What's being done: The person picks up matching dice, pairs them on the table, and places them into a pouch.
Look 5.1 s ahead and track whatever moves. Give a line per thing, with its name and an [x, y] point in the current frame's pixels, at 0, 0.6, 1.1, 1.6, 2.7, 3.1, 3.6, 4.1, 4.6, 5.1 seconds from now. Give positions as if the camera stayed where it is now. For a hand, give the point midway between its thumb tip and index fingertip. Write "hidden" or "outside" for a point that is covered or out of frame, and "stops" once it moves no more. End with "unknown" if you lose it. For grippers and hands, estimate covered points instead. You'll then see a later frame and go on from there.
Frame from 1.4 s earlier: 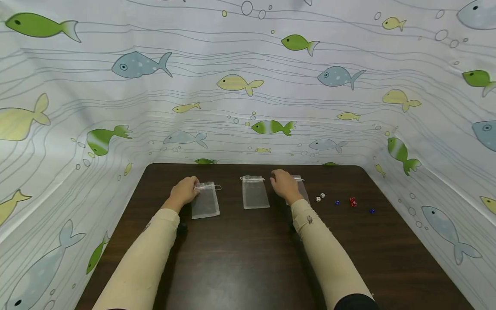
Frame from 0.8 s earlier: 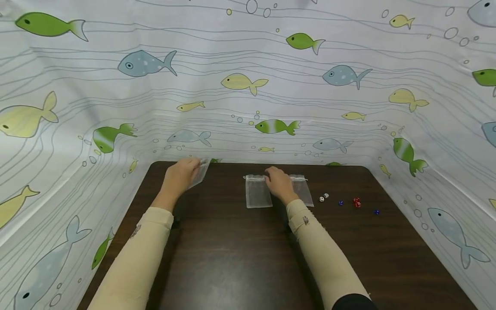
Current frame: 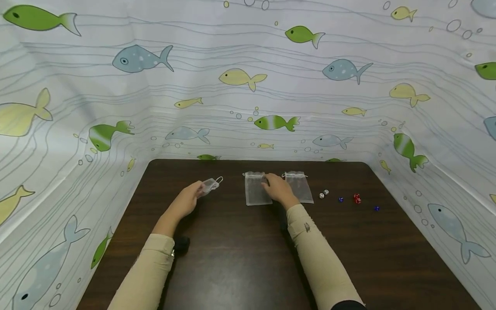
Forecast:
sheer white drawstring pouch: [208, 187] [213, 193] stops
white die: [322, 195] [322, 195] [322, 195] hidden [318, 203] [320, 206] [320, 212] stops
white die: [326, 192] [326, 192] [326, 192] [326, 192] [326, 192] [326, 192] [326, 192] [327, 192] [327, 194] [325, 208]
left hand: [197, 193] [203, 197] [203, 199] stops
right hand: [258, 181] [260, 183] [279, 178] [311, 181] [316, 206] [318, 209] [315, 215] [326, 192] [322, 194] [321, 210]

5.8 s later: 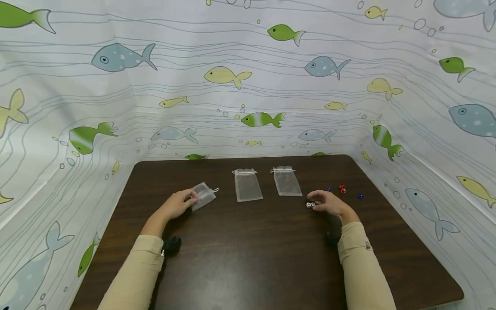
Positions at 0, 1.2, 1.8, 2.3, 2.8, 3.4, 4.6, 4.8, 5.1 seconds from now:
white die: [308, 205] [307, 204] [288, 194] [258, 183] [223, 184] [210, 192] [209, 203] [208, 202] [205, 194]
white die: [313, 204] [311, 203] [292, 193] [262, 182] hidden hidden [214, 203] [213, 202] [210, 193]
left hand: [192, 201] [192, 201] [193, 201] [193, 201] [199, 200] [199, 202] [197, 200] [197, 198] [193, 187]
right hand: [308, 203] [301, 202] [283, 193] [251, 183] [215, 184] [201, 193] [204, 194] [205, 194] [202, 184]

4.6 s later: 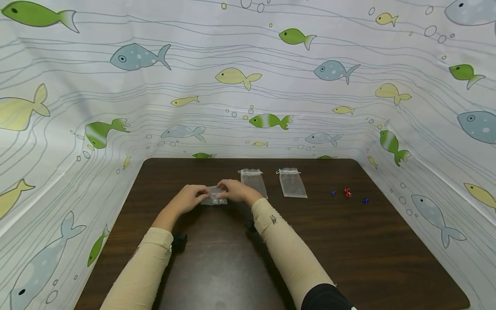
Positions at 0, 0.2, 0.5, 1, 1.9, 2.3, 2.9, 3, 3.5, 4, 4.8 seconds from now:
white die: [215, 201] [214, 201] [213, 192] [208, 212] [207, 215] [209, 216] [212, 212] [212, 212] [212, 211] [212, 211] [217, 211]
white die: [221, 201] [220, 201] [218, 192] [213, 212] [213, 215] [215, 215] [218, 212] stops
left hand: [205, 198] [204, 196] [201, 185] [198, 181] [192, 183] [189, 184] [185, 184] [185, 184] [186, 183] [188, 185] [216, 180]
right hand: [211, 192] [212, 193] [210, 182] [209, 178] [215, 184] [218, 182] [224, 180] [224, 180] [222, 180] [223, 182] [243, 182]

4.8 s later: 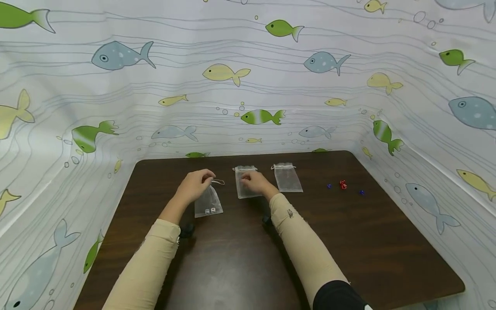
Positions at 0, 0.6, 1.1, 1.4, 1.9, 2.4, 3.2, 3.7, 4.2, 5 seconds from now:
left hand: [209, 179] [231, 185] [231, 183] [234, 180] [235, 181] [233, 181] [236, 174] [234, 179] [236, 189] [235, 179]
right hand: [237, 180] [256, 179] [255, 181] [254, 180] [252, 182] [250, 185] [249, 177] [252, 181] [252, 189] [252, 192]

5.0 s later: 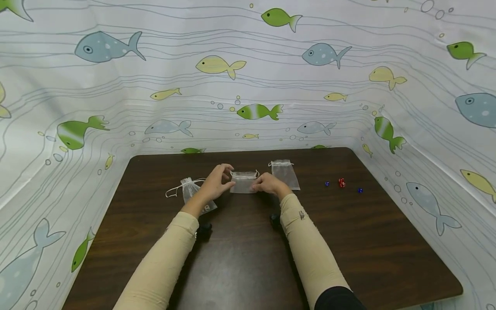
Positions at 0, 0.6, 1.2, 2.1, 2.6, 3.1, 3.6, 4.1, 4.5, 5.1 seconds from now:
red die: [343, 185] [343, 185] [343, 185] [343, 185] [343, 185] [342, 183] [341, 182] [326, 188] stops
left hand: [229, 177] [233, 184] [234, 183] [234, 187] stops
right hand: [248, 190] [248, 190] [248, 190] [282, 177] [313, 177] [337, 177] [338, 181] [322, 187] [328, 182] [338, 179]

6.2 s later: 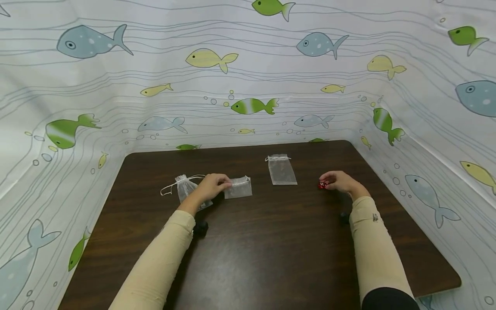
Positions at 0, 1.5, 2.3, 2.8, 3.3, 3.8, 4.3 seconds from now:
red die: [322, 185] [304, 174] [276, 170] [254, 172] [242, 174] [241, 179] [245, 193]
red die: [326, 183] [308, 172] [279, 168] [257, 169] [245, 171] [243, 176] [240, 176]
right hand: [320, 185] [302, 175] [272, 169] [250, 170] [238, 175] [235, 178] [233, 178]

